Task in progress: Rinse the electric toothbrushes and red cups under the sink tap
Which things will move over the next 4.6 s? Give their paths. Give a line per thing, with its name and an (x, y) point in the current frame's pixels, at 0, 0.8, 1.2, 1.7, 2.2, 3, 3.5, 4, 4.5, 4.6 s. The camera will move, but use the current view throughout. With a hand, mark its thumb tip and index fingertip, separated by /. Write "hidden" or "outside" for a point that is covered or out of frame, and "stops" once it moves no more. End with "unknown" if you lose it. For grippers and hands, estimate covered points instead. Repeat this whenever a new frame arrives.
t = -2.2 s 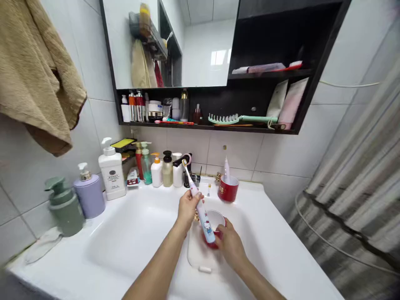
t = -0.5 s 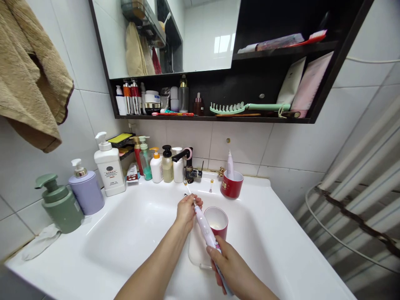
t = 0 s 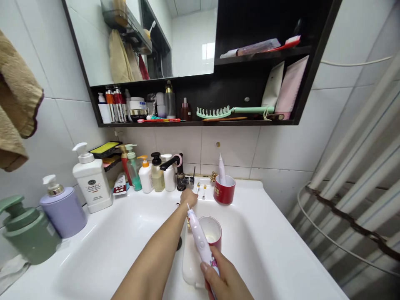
pink and blue cartoon electric toothbrush: (202, 245) (209, 243) (200, 260) (201, 261) (203, 256) (204, 259) (202, 258) (213, 209) (209, 219) (213, 219)
red cup with gold ornament: (211, 234) (211, 234) (211, 234) (211, 234) (211, 234) (211, 234) (211, 234) (208, 243) (213, 245) (216, 247)
toothbrush head with yellowish bristles: (204, 192) (200, 190) (181, 195) (180, 196) (185, 196) (186, 196) (184, 195) (218, 164) (208, 190) (212, 189)
left hand: (198, 195)/(194, 194) (199, 196)/(198, 196) (186, 201)/(186, 204) (187, 200)/(186, 205) (191, 203)/(194, 210) (193, 204)/(195, 212) (190, 201)/(193, 210) (198, 214)/(200, 212) (206, 251)/(215, 248) (210, 251)/(220, 248)
right hand: (200, 261)/(198, 257) (206, 254)/(203, 248) (197, 265)/(195, 267) (198, 260)/(196, 266) (198, 258)/(200, 269) (202, 253)/(197, 257) (198, 254)/(195, 259) (209, 214)/(207, 212) (207, 227)/(208, 227) (212, 225)/(212, 227)

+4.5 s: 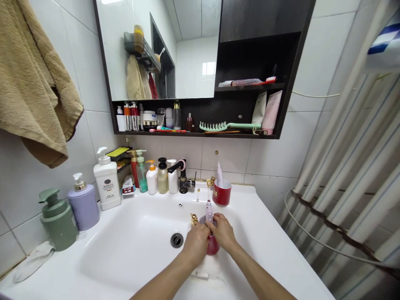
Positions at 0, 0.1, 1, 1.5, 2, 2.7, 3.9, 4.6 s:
pink and blue cartoon electric toothbrush: (209, 214) (212, 214) (247, 179) (248, 179) stops
plain pink and blue electric toothbrush: (220, 175) (220, 175) (220, 175) (220, 175) (216, 198) (215, 202) (203, 239) (202, 238)
red cup with gold ornament: (212, 239) (215, 241) (248, 202) stops
red cup with gold ornament: (221, 193) (221, 193) (221, 193) (226, 191) (219, 222) (208, 232) (211, 227) (211, 227)
toothbrush head with yellowish bristles: (209, 190) (212, 189) (248, 161) stops
toothbrush head with yellow bristles: (217, 157) (217, 157) (217, 157) (217, 157) (216, 174) (221, 166) (185, 198) (185, 200)
left hand: (207, 239)/(215, 237) (211, 238)/(218, 236) (244, 194)/(249, 196) (230, 192)/(233, 189) (217, 218)/(221, 221) (200, 212)/(202, 210) (192, 205)/(193, 207) (191, 207)/(193, 208)
right hand: (208, 220)/(209, 221) (212, 219)/(212, 221) (246, 188)/(246, 187) (247, 187)/(248, 188) (218, 207)/(220, 201) (212, 205)/(210, 203) (200, 238)/(198, 242) (201, 239)/(199, 242)

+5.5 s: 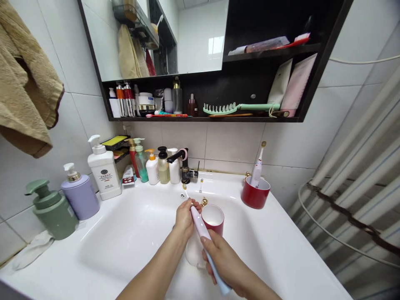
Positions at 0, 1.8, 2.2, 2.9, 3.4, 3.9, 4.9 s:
plain pink and blue electric toothbrush: (206, 242) (214, 221) (204, 233) (206, 236) (209, 237) (209, 241) (230, 169)
red cup with gold ornament: (213, 222) (213, 222) (213, 222) (213, 222) (213, 222) (213, 222) (227, 191)
white toothbrush head: (201, 185) (200, 182) (187, 187) (189, 188) (194, 189) (195, 185) (232, 148)
toothbrush head with yellow bristles: (186, 193) (206, 185) stops
left hand: (192, 199)/(193, 201) (200, 185)/(200, 186) (193, 194)/(192, 197) (196, 196)/(199, 202) (200, 198)/(204, 203) (200, 195)/(205, 201) (226, 192)/(229, 189)
right hand: (205, 237)/(201, 242) (213, 231)/(208, 229) (205, 240)/(201, 241) (202, 237)/(201, 242) (204, 235)/(202, 237) (206, 225)/(203, 235) (226, 175)/(227, 174)

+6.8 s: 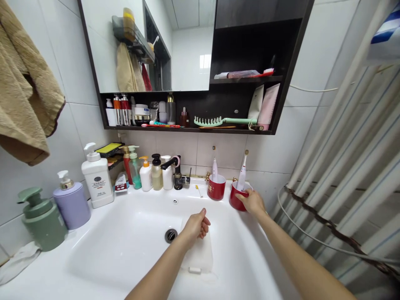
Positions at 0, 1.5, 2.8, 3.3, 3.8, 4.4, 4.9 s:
pink and blue cartoon electric toothbrush: (242, 178) (203, 232) (201, 235) (208, 227) (209, 228) (198, 237) (200, 239)
red cup with gold ornament: (239, 197) (202, 226) stops
toothbrush head with yellowish bristles: (246, 157) (183, 183) (190, 190) hidden hidden (194, 188) (194, 188)
toothbrush head with yellow bristles: (198, 190) (198, 190) (198, 190) (199, 187) (198, 188) (180, 192) (184, 192)
left hand: (206, 207)/(209, 224) (193, 201)/(193, 203) (194, 195)/(193, 198) (201, 189)/(197, 190) (199, 193)/(197, 193) (186, 196)/(184, 200) (191, 196)/(193, 204)
right hand: (238, 193)/(242, 194) (205, 230)/(201, 226) (200, 243)/(197, 243) (207, 233)/(203, 231) (208, 234)/(205, 231) (197, 246)/(196, 251) (199, 244)/(200, 254)

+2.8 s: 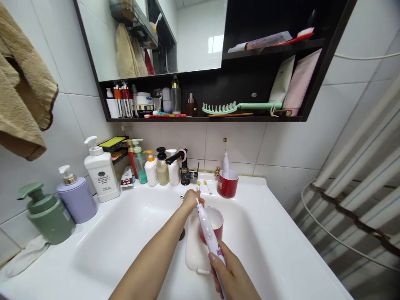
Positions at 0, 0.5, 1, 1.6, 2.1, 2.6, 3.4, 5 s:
pink and blue cartoon electric toothbrush: (211, 238) (221, 228) (222, 232) (206, 243) (209, 245) (210, 242) (213, 242) (263, 170)
red cup with gold ornament: (213, 225) (213, 225) (213, 225) (213, 225) (213, 225) (213, 225) (213, 225) (263, 195)
toothbrush head with yellow bristles: (207, 186) (208, 183) (207, 185) (187, 190) (191, 190) (196, 189) (201, 189) (266, 149)
left hand: (202, 192)/(201, 196) (210, 186)/(205, 186) (208, 190)/(206, 190) (194, 194)/(191, 199) (199, 195)/(201, 203) (202, 198)/(205, 206) (203, 197)/(209, 204) (264, 193)/(272, 190)
right hand: (209, 251)/(206, 248) (219, 239)/(213, 235) (219, 240)/(215, 235) (207, 255)/(205, 258) (209, 252)/(210, 262) (208, 253)/(208, 259) (214, 235)/(208, 243) (258, 175)/(257, 173)

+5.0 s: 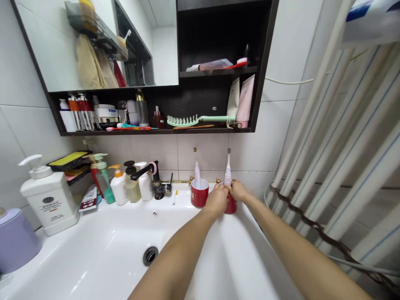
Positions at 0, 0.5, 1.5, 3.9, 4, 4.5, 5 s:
plain pink and blue electric toothbrush: (198, 175) (198, 175) (194, 248) (183, 251) (183, 250) (183, 260) (177, 267)
red cup with gold ornament: (199, 193) (201, 197) (177, 252) (176, 247) stops
white toothbrush head: (196, 155) (196, 155) (188, 186) (190, 196) stops
toothbrush head with yellowish bristles: (176, 197) (176, 197) (176, 197) hidden hidden (167, 199) (167, 207)
left hand: (228, 200)/(234, 196) (198, 199)/(199, 197) (166, 236)/(170, 228) unknown
right hand: (224, 182)/(224, 179) (218, 185)/(217, 183) (181, 238)/(180, 247) (176, 256)/(174, 253) (176, 256)/(174, 253) (174, 260)/(172, 263) (164, 269)/(166, 282)

